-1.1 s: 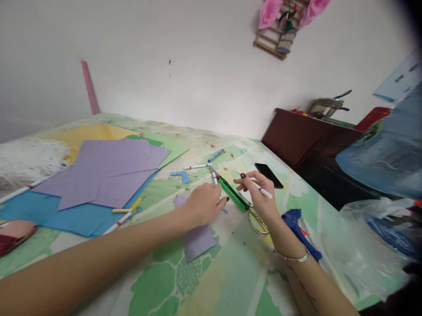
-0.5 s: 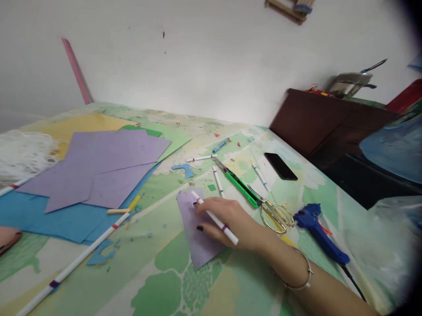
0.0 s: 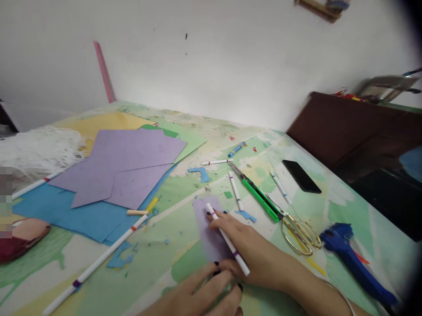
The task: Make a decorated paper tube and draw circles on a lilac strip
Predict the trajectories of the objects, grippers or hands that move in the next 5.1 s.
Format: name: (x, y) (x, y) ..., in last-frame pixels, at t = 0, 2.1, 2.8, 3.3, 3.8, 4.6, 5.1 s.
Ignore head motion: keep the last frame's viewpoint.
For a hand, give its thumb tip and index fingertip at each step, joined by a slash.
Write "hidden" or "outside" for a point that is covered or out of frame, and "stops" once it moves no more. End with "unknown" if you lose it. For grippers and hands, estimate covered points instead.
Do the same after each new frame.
white marker with purple band and pink tip: (228, 240) (270, 213) (238, 198) (240, 201) stops
lilac paper strip: (214, 235) hidden (216, 253) stops
right hand: (223, 265)/(209, 230) (252, 206)/(250, 204) (220, 207)/(224, 208) (218, 209)/(224, 211) (218, 207)/(223, 212) stops

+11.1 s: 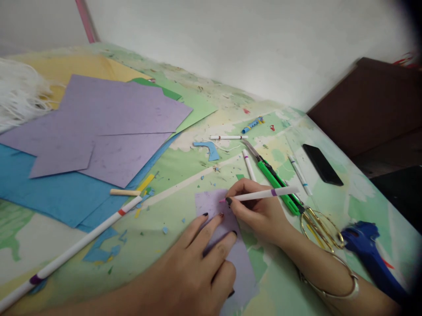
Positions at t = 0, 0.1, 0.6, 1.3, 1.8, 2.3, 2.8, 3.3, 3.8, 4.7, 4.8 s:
white marker with purple band and pink tip: (259, 194) (259, 194) (258, 195) (257, 196) (259, 193) (257, 194) (257, 194) (258, 191) (257, 193) (267, 222) (267, 220)
left hand: (229, 281)/(221, 272) (228, 281)/(220, 271) (231, 281)/(222, 272) (229, 278)/(222, 272) (228, 281)/(222, 273) (227, 280)/(222, 272) (228, 279)/(222, 273) (228, 280)/(222, 273) (228, 280)/(221, 271) (222, 286)/(221, 276) (221, 282)/(220, 277)
right hand: (231, 201)/(229, 204) (231, 201)/(229, 203) (229, 199)/(227, 202) (228, 203)/(227, 206) (230, 200)/(231, 203) (227, 199)/(227, 202) (227, 202)/(226, 205) (230, 199)/(230, 202) (227, 198)/(227, 201) (238, 218)/(241, 219) (239, 216)/(243, 218)

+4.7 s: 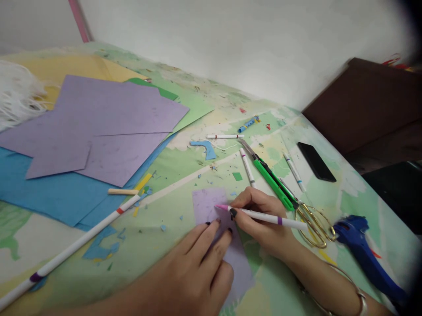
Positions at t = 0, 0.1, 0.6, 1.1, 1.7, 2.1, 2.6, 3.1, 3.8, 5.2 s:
right hand: (234, 214)/(237, 215) (236, 212)/(239, 214) (237, 213)/(240, 216) (237, 212)/(240, 216) (238, 213)/(240, 216) (237, 213)/(240, 216) (237, 213)/(241, 217) (236, 213)/(240, 216) (235, 214)/(240, 218) (237, 216)/(243, 222)

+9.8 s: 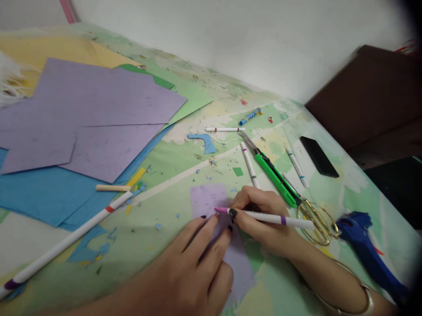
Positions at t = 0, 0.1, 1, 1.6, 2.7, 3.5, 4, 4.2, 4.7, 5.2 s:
white marker with purple band and pink tip: (264, 217) (265, 217) (268, 214) (265, 217) (279, 224) (275, 231) stops
left hand: (219, 275)/(218, 275) (220, 274)/(218, 275) (218, 277)/(218, 276) (218, 272)/(217, 272) (223, 297)/(222, 278) (223, 291)/(223, 279) (222, 295)/(222, 278) (222, 295)/(223, 280) (223, 293)/(222, 278) (224, 297)/(222, 282)
right hand: (235, 214)/(243, 221) (236, 215)/(245, 221) (239, 210)/(244, 217) (236, 213)/(243, 220) (237, 222)/(241, 227) (235, 222)/(249, 234) (234, 222)/(246, 234) (233, 224)/(244, 236) (234, 227)/(248, 239) (236, 222)/(251, 234)

